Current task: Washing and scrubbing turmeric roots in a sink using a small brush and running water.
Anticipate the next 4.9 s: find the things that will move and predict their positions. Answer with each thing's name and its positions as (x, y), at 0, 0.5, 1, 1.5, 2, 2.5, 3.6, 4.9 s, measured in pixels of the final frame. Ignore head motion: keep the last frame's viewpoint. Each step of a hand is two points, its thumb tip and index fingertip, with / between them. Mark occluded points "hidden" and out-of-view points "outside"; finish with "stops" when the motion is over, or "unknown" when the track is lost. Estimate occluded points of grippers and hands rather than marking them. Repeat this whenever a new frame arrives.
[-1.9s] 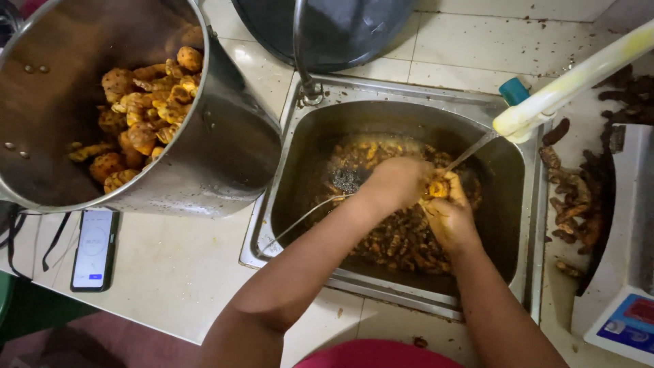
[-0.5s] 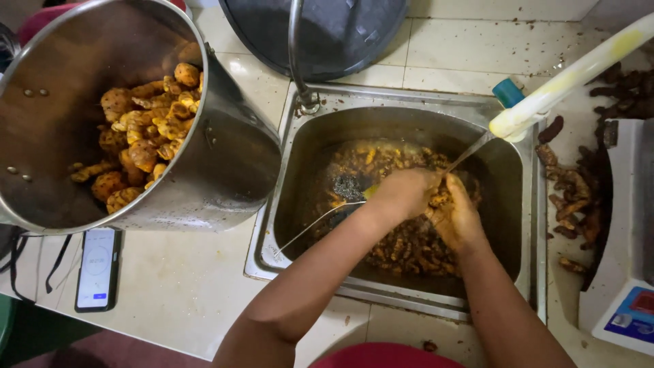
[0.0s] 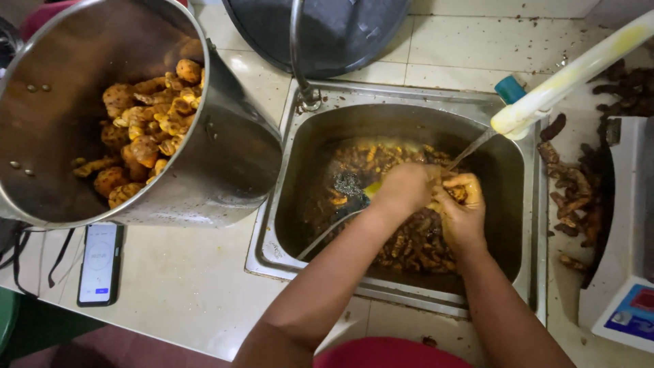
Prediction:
thin bent metal scraper: (344, 220) (343, 229) (342, 238) hidden hidden hidden (349, 231) hidden
left hand: (430, 190)/(439, 182) (429, 177)/(434, 172) (437, 197)/(442, 190) (441, 189)/(446, 183) (444, 189)/(449, 182) (435, 177)/(428, 173) (433, 200)/(435, 197) (439, 189)/(431, 187)
right hand: (436, 186)/(449, 184) (434, 195)/(449, 176) (433, 199)/(448, 182) (445, 192)/(458, 184) (443, 189)/(455, 180) (456, 187)/(443, 175) (437, 195)/(447, 181) (436, 188)/(453, 172)

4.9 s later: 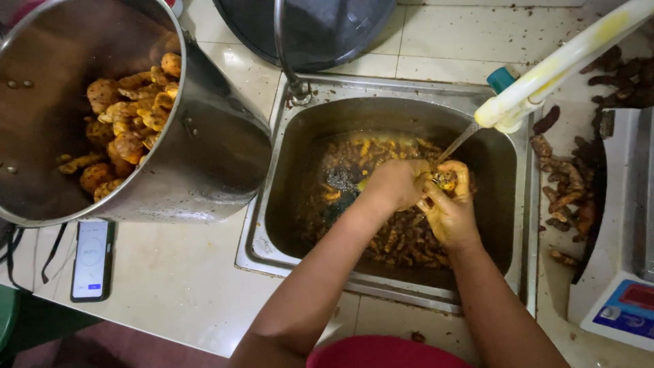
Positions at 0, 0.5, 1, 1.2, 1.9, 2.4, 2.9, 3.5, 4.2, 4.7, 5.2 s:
round turmeric root: (445, 180) (447, 180) (424, 182) (423, 187) (430, 188) (428, 193) (419, 179) (426, 183) (435, 184) (429, 181) (435, 187)
thin bent metal scraper: hidden hidden hidden hidden hidden (298, 225) (351, 203) (413, 179) (425, 178) (313, 225) (311, 211)
left hand: (428, 182)/(421, 180) (425, 181)/(435, 176) (411, 172)/(411, 165) (401, 185)/(410, 183) (411, 180)/(414, 187) (413, 190)/(418, 188) (409, 162)/(407, 159) (398, 183)/(407, 183) (416, 183)/(419, 186) (405, 183)/(412, 189) (419, 183)/(421, 182)
right hand: (425, 182)/(443, 165) (427, 182)/(445, 166) (409, 190)/(417, 166) (406, 194)/(414, 175) (413, 194)/(423, 184) (408, 203)/(419, 187) (417, 191)/(422, 168) (408, 197)/(426, 167) (419, 186)/(428, 181) (409, 198)/(422, 164) (424, 186)/(432, 172)

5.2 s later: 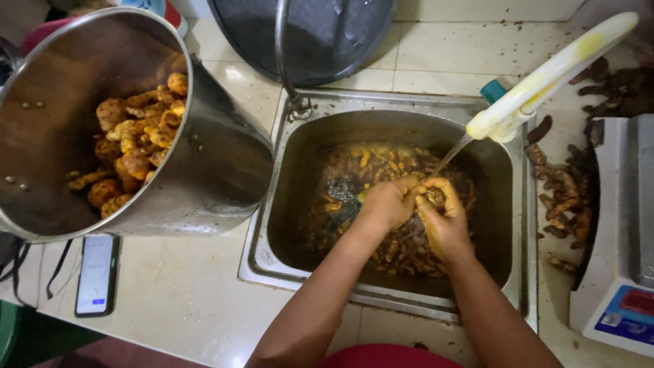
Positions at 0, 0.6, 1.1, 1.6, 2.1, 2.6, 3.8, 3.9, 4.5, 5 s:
round turmeric root: (433, 197) (429, 194) (424, 201) (425, 205) (424, 211) (438, 197) (437, 203) (431, 196) (411, 178) (410, 183)
thin bent metal scraper: (311, 221) (309, 212) (358, 213) stops
steel wool scrubber: (340, 190) (340, 190) (340, 190) (340, 190) (340, 190) (351, 177) (439, 187) (428, 185) (370, 174) (370, 174)
left hand: (418, 193)/(420, 192) (383, 184)/(380, 186) (405, 203)/(406, 193) (409, 201)/(411, 188) (407, 202)/(410, 202) (367, 193)/(365, 172) (451, 186)/(433, 173) (435, 175)/(420, 173) (407, 186)/(400, 169) (395, 177)/(395, 176)
right hand: (423, 196)/(430, 183) (411, 201)/(428, 178) (402, 201)/(431, 176) (407, 226)/(428, 193) (401, 226)/(416, 201) (458, 177)/(439, 194) (436, 185)/(425, 190) (428, 187)/(417, 188) (439, 169)/(421, 166) (426, 177)/(418, 141)

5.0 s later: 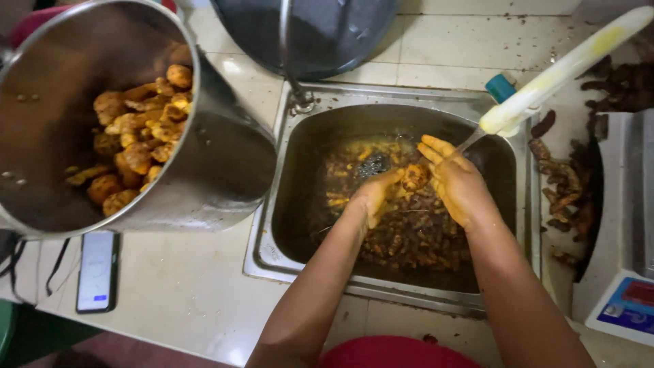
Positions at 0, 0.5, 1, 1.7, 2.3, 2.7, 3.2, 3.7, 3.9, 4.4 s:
round turmeric root: (414, 177) (416, 180) (421, 178) (419, 172) (460, 189) (454, 187) (454, 191) (458, 192) (457, 190) (452, 192)
thin bent metal scraper: (335, 225) (335, 225) (335, 225) (335, 225) (334, 233) (333, 238) (356, 205) (346, 212) (341, 215) (348, 226)
left hand: (400, 170)/(398, 170) (412, 174)/(407, 169) (411, 171)/(411, 170) (405, 174)/(397, 170) (423, 208)/(423, 201) (411, 203)/(419, 193) (439, 191)/(428, 205) (443, 191)/(442, 192) (438, 186)/(447, 186) (437, 192)/(439, 191)
right hand: (433, 170)/(424, 134) (414, 174)/(417, 171) (437, 171)/(431, 153) (431, 170)/(432, 171) (470, 178)/(461, 168) (457, 201)/(451, 172) (442, 200)/(451, 175) (443, 198)/(456, 179) (440, 202)/(454, 175) (439, 206)/(449, 185)

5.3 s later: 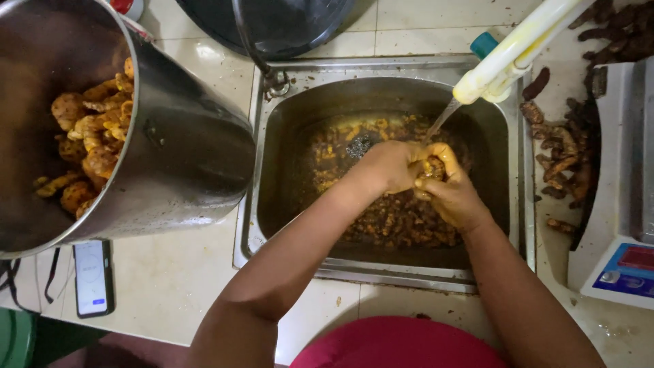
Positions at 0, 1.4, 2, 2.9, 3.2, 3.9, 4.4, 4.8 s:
thin bent metal scraper: hidden hidden (329, 192) hidden hidden hidden (416, 159) (424, 159)
left hand: (421, 164)/(426, 163) (415, 162)/(418, 155) (413, 169)/(415, 176) (427, 159)/(426, 157) (421, 167)/(425, 161) (418, 169)/(416, 167) (417, 165)/(429, 150) (425, 163)/(418, 155)
right hand: (414, 184)/(425, 157) (412, 176)/(438, 150) (410, 182)/(422, 150) (422, 174)/(434, 142) (419, 173)/(430, 140) (421, 176)/(422, 150) (416, 176)/(427, 142) (409, 176)/(421, 144)

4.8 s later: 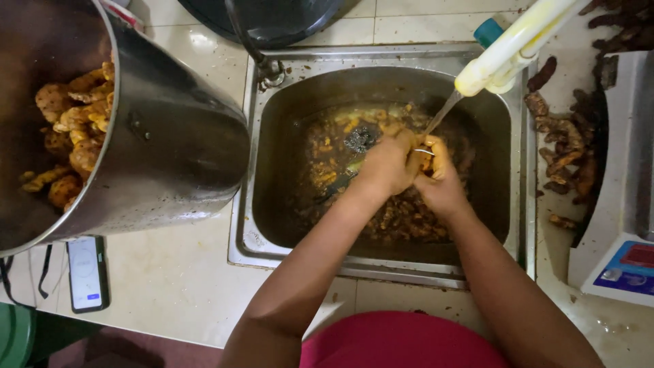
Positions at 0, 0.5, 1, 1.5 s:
round turmeric root: (425, 160) (425, 157) (410, 156) (399, 164)
left hand: (422, 155)/(416, 147) (376, 149)/(367, 144) (406, 158)/(403, 145) (398, 164)/(393, 147)
right hand: (406, 169)/(418, 136) (408, 166)/(428, 139) (400, 173)/(416, 131) (401, 181)/(407, 144)

